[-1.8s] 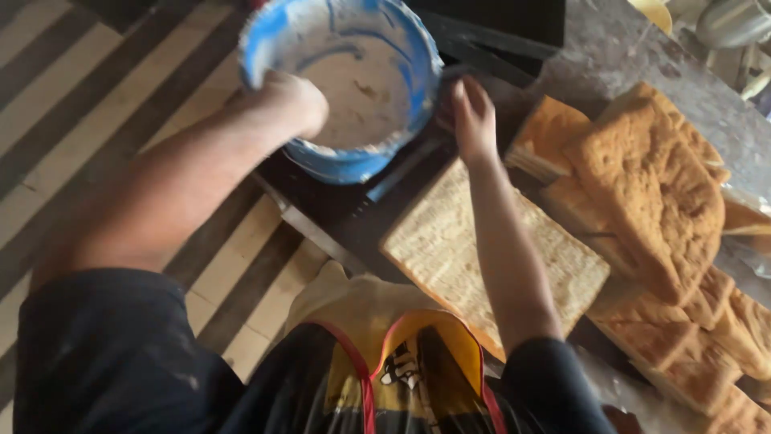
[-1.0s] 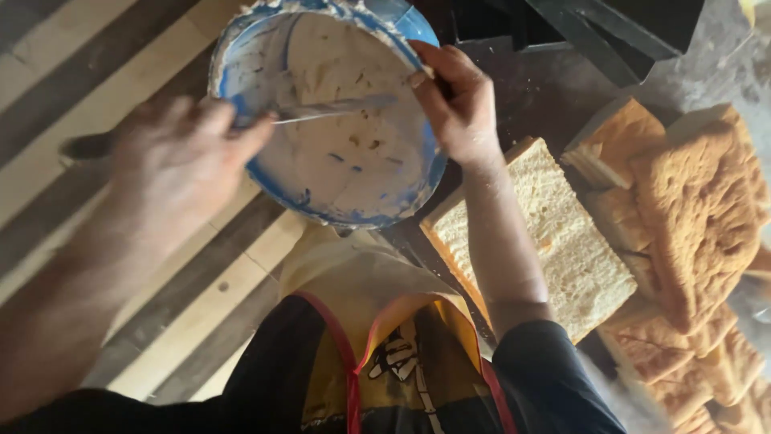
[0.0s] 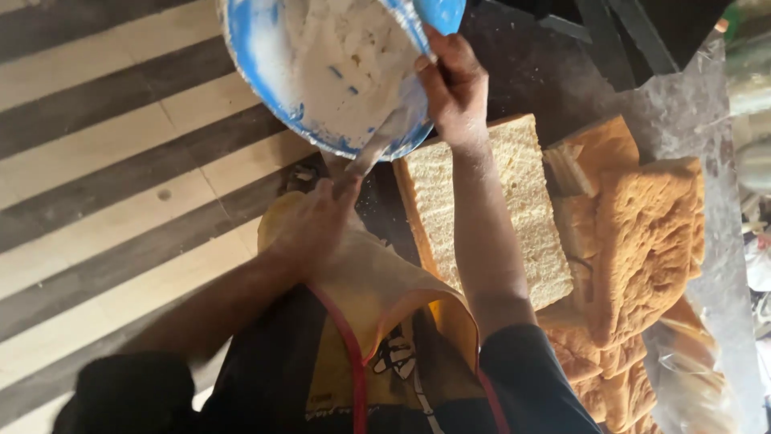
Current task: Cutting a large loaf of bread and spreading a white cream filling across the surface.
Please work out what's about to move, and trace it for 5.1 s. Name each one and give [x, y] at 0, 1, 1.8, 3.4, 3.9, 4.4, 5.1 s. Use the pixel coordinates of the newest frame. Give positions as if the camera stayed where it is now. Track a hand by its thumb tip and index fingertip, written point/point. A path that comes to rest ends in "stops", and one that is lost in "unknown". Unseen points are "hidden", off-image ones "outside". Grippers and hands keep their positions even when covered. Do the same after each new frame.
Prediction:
blue plastic bucket of cream: [335, 63] [336, 79] [331, 60] hidden hidden [385, 23] [373, 27]
metal spreading knife with black handle: [365, 159] [296, 142] [285, 132] [385, 209] [421, 189] [325, 56] [349, 127]
left hand: [333, 216]/[351, 171] [250, 168]/[281, 152] [245, 142]/[273, 132] [323, 225]/[347, 209] [387, 196]/[397, 186] [263, 82]/[296, 58] [312, 138]/[334, 124]
right hand: [426, 63]/[423, 33] [418, 85]/[416, 58] [421, 108]/[423, 83] unknown

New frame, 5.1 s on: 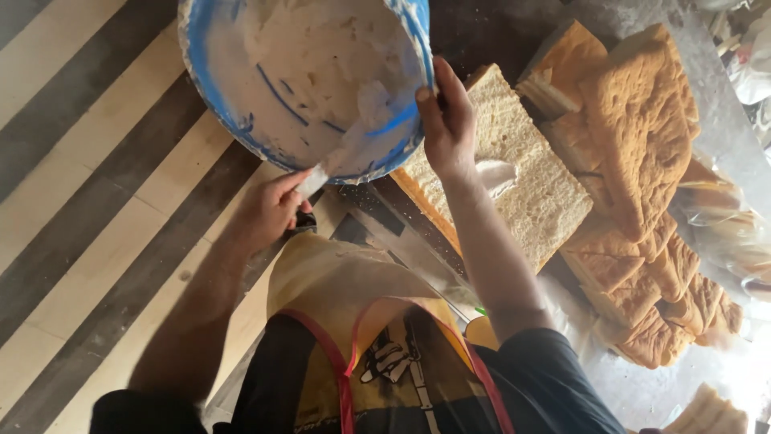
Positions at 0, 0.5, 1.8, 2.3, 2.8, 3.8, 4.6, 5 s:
blue plastic bucket of cream: [308, 75] [318, 41] [258, 89] stops
metal spreading knife with black handle: [328, 169] [306, 138] [431, 154] [405, 232] [464, 255] [408, 258] [373, 218] [285, 183]
left hand: [299, 194]/[313, 171] [268, 200]/[276, 164] [378, 194]/[397, 173] [346, 259]/[367, 239] [436, 281]/[443, 263] [377, 277]/[387, 262] [334, 257]/[350, 236] [259, 221]/[267, 198]
right hand: [422, 92]/[438, 62] outside [496, 288]/[504, 280] [479, 277]/[480, 263] [497, 252]/[499, 229] [504, 290]/[480, 268] [488, 285]/[480, 263] [480, 282]/[482, 260]

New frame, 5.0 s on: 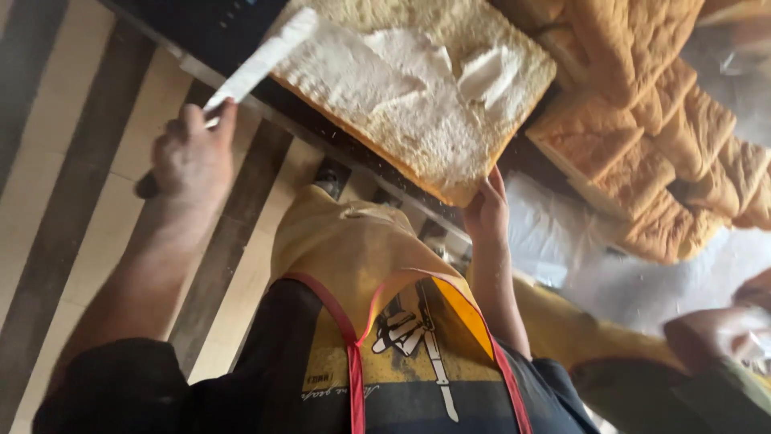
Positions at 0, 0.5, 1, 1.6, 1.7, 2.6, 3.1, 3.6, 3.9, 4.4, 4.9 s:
metal spreading knife with black handle: [237, 87] [305, 63] [354, 71] outside [280, 9] [276, 44] [300, 20] [424, 109] [410, 114] [331, 51] [377, 106]
left hand: [220, 134]/[223, 107] [273, 91]/[292, 69] [318, 90]/[337, 77] [255, 15]/outside [257, 67]/[275, 33] [260, 67]/[252, 71] [281, 57]/[283, 29] [394, 149]/[400, 129] [376, 148]/[393, 125] [312, 99]/[319, 74] [366, 144]/[365, 126]
right hand: [482, 175]/[483, 151] [481, 177]/[483, 154] [477, 180]/[481, 156] [482, 177]/[481, 153] [482, 176]/[483, 153] [494, 162]/[496, 137] [489, 162]/[488, 139] [531, 123]/[507, 106] [532, 98]/[519, 77] [526, 102]/[525, 76] [528, 104]/[525, 81]

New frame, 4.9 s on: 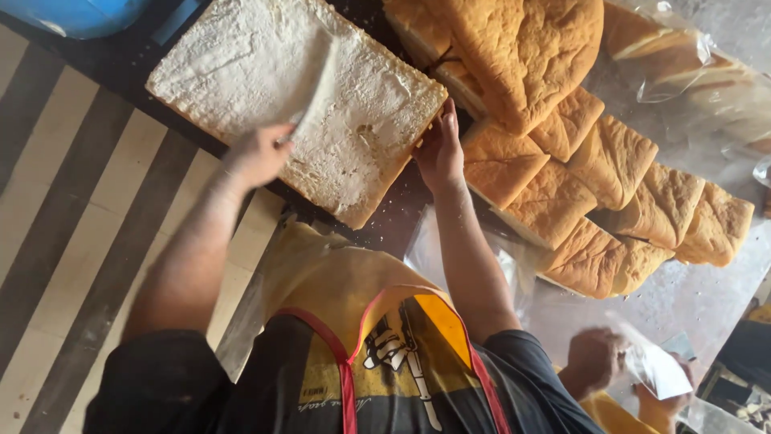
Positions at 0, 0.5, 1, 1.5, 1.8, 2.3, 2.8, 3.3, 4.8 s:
metal spreading knife with black handle: [306, 111] [391, 165] [366, 200] [393, 154] [297, 140] [200, 154] [202, 115] [288, 173] [254, 145]
left hand: [294, 147]/[295, 130] [374, 189]/[377, 170] [338, 235]/[343, 214] [370, 183]/[371, 166] [282, 177]/[279, 164] [175, 195]/[172, 177] [179, 150]/[184, 127] [255, 190]/[268, 176] [217, 177]/[226, 158]
right hand: [446, 116]/[447, 98] [482, 132]/[444, 106] [472, 124]/[441, 106] [475, 132]/[432, 111] [466, 128]/[431, 112] [444, 161]/[420, 143] [424, 175]/[412, 154] [402, 185]/[384, 162] [380, 189]/[377, 170]

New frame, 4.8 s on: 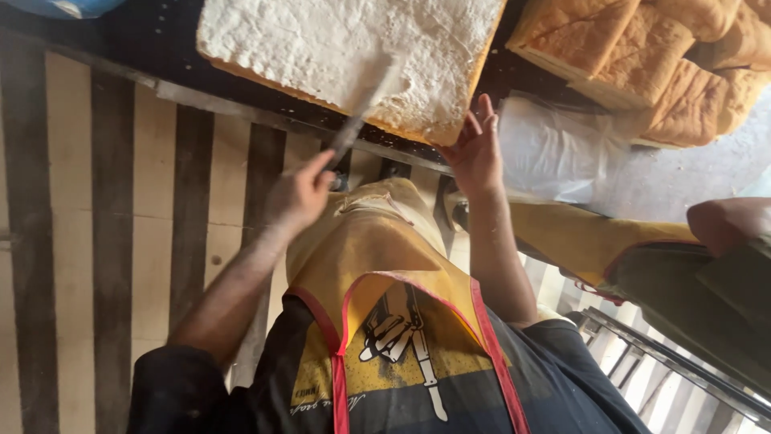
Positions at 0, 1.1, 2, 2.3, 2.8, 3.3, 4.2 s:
metal spreading knife with black handle: [352, 127] [411, 151] [400, 45] outside outside [402, 10] [282, 61]
left hand: [332, 173]/[332, 151] [403, 197]/[397, 176] [383, 82]/[385, 63] outside [356, 38]/[356, 20] [372, 53]/[376, 30] [293, 113]/[282, 94]
right hand: [497, 119]/[482, 97] [504, 96]/[461, 88] [490, 94]/[448, 87] [484, 95]/[446, 86] [473, 94]/[441, 82] [470, 91]/[438, 79] [486, 83]/[440, 84]

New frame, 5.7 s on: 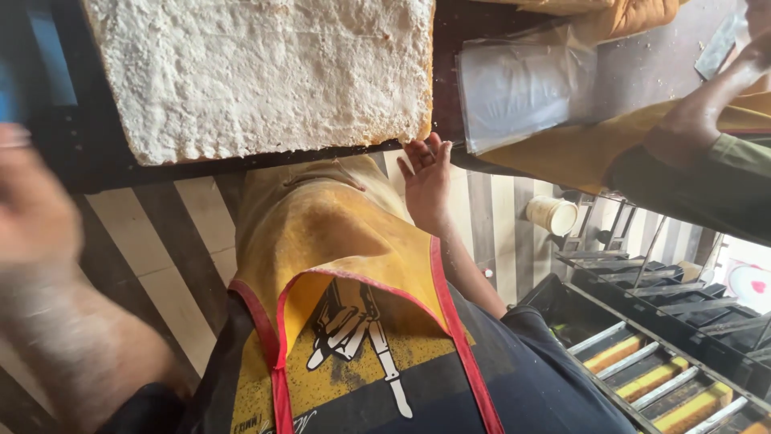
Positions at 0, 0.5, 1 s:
right hand: [452, 148]/[436, 134] [453, 144]/[426, 139] [480, 96]/[468, 49]

